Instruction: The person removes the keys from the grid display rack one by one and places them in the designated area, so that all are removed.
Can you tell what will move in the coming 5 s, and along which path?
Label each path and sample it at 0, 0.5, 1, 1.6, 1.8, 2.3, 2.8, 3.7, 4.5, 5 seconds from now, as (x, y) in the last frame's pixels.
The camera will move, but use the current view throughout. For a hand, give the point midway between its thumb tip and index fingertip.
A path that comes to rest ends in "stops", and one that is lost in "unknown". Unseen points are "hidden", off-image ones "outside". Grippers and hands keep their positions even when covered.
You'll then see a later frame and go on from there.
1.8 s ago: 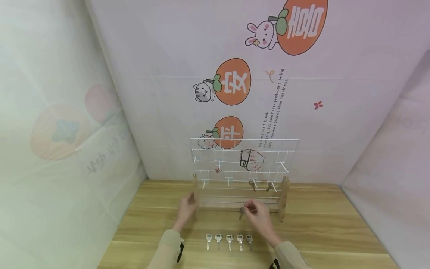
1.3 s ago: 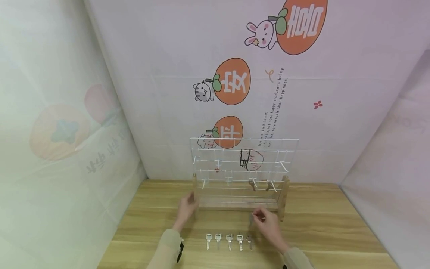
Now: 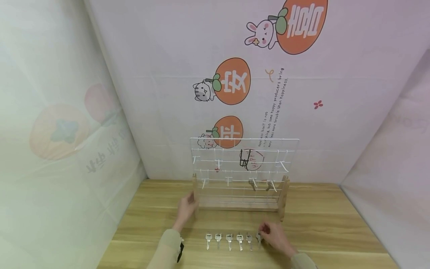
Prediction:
right hand: (263, 233) (263, 235) (262, 234) (261, 234) (261, 235) (262, 235) (261, 232) (260, 203) (260, 185) (258, 183)

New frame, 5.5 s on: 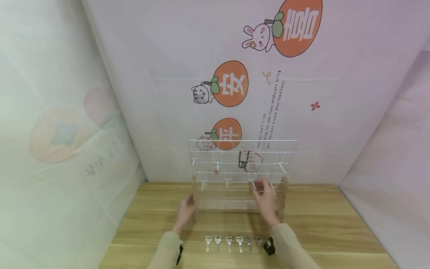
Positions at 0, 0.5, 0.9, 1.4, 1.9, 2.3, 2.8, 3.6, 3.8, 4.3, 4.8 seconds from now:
silver key: (251, 187) (250, 189) (252, 190) (253, 191) (253, 194) (254, 200) (258, 215) (267, 236) (268, 238) (269, 242) (269, 242)
right hand: (257, 184) (256, 185) (257, 188) (258, 190) (260, 192) (262, 199) (266, 211) (274, 230) (276, 233) (276, 237) (276, 238)

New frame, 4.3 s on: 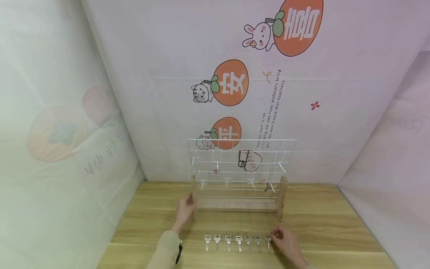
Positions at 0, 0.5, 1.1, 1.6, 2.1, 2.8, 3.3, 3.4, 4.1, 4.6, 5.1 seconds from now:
silver key: (267, 186) (267, 186) (267, 186) (267, 186) (267, 186) (267, 186) (267, 186) (267, 187) (266, 189) (268, 191) (270, 195)
right hand: (275, 236) (275, 237) (276, 238) (277, 232) (279, 217) (279, 191) (275, 187) (275, 187) (275, 186) (275, 188) (278, 191)

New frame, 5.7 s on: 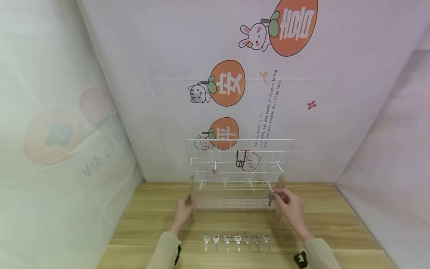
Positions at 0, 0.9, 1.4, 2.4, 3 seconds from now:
silver key: (271, 198) (276, 217) (278, 229) (278, 239) (277, 241)
right hand: (278, 194) (283, 212) (284, 222) (282, 232) (280, 233)

